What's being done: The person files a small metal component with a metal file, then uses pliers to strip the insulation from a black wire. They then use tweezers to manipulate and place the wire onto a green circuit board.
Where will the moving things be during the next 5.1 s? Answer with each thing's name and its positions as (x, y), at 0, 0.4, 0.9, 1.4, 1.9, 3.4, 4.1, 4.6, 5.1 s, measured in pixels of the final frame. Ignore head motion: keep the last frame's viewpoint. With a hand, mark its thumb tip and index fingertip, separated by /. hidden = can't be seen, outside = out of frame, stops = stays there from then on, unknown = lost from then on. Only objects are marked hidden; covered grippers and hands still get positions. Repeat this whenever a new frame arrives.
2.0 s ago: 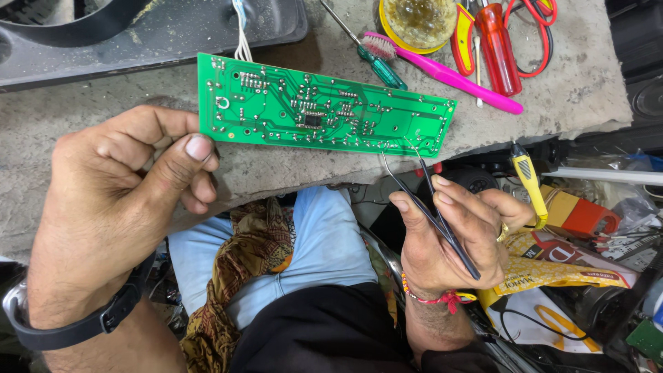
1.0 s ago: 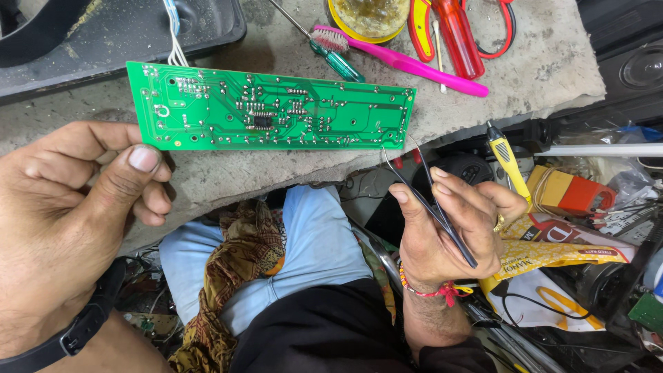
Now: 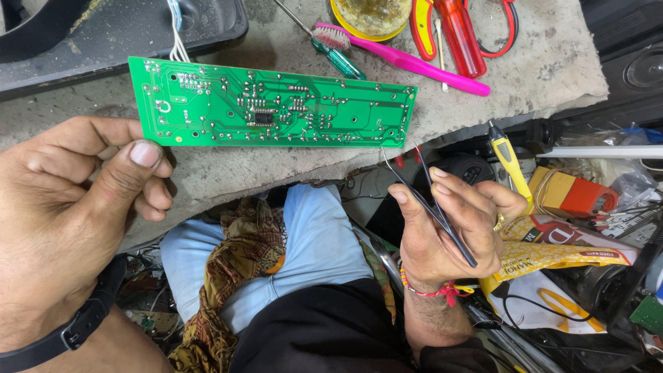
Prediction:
black curved tweezers: (435, 210) (434, 210) (438, 208) (445, 209) (446, 209) (449, 207) (449, 202) (453, 204) (449, 200)
left hand: (149, 142)/(160, 139) (148, 143)/(161, 137) (147, 145)/(158, 140) (143, 144)/(152, 136) (142, 144)/(146, 136) (139, 139)/(144, 132) (140, 143)/(149, 139) (138, 144)/(149, 139) (144, 145)/(156, 135)
right hand: (394, 185)/(441, 194) (393, 185)/(441, 195) (397, 182)/(444, 191) (403, 182)/(450, 191) (406, 186)/(454, 195) (408, 181)/(454, 190) (409, 175)/(452, 184) (409, 177)/(456, 185) (406, 171)/(450, 180)

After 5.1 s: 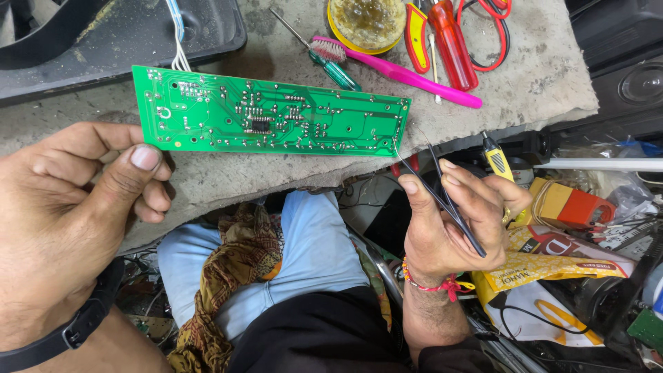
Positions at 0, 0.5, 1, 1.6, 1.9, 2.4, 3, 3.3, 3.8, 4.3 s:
green circuit board: (273, 117) (279, 114) (278, 112) (283, 110) (287, 111) (289, 113) (284, 113) (289, 116) stops
black curved tweezers: (444, 204) (439, 202) (439, 203) (424, 200) (418, 199) (413, 201) (433, 201) (438, 200) (432, 199) (426, 198)
left hand: (150, 147)/(161, 138) (154, 143)/(165, 133) (153, 141)/(166, 132) (156, 143)/(169, 139) (162, 144)/(178, 139) (166, 145)/(181, 145) (164, 148)/(178, 144) (168, 147)/(183, 144) (169, 148)/(183, 145) (175, 146)/(189, 141)
right hand: (404, 176)/(446, 185) (394, 174)/(439, 182) (392, 175)/(438, 182) (380, 175)/(426, 184) (373, 177)/(419, 183) (367, 179)/(415, 185) (386, 179)/(435, 183) (393, 175)/(442, 181) (386, 176)/(432, 180) (382, 174)/(427, 181)

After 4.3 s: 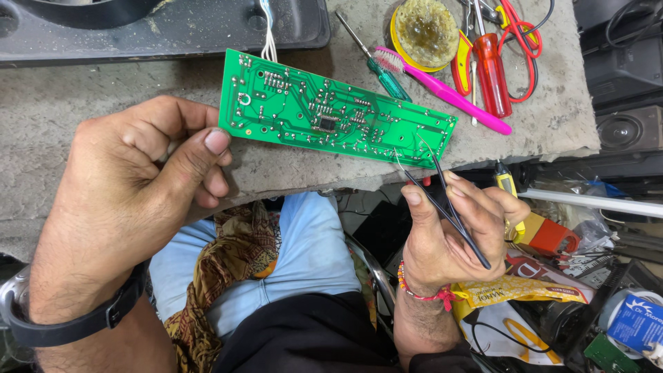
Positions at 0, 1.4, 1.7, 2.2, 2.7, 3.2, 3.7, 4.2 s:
black curved tweezers: (449, 210) (434, 206) (432, 204) (430, 201) (441, 211) (484, 222) (458, 203) (432, 194)
left hand: (220, 135)/(230, 132) (235, 134)/(244, 135) (238, 137)/(244, 138) (236, 134)/(244, 137) (229, 134)/(241, 135) (228, 133)/(239, 132) (228, 135)/(239, 134) (230, 138)/(242, 138)
right hand: (407, 185)/(452, 195) (390, 182)/(441, 189) (391, 180)/(440, 188) (388, 178)/(434, 185) (393, 187)/(448, 193) (439, 198)/(494, 198) (407, 184)/(465, 184) (387, 177)/(435, 175)

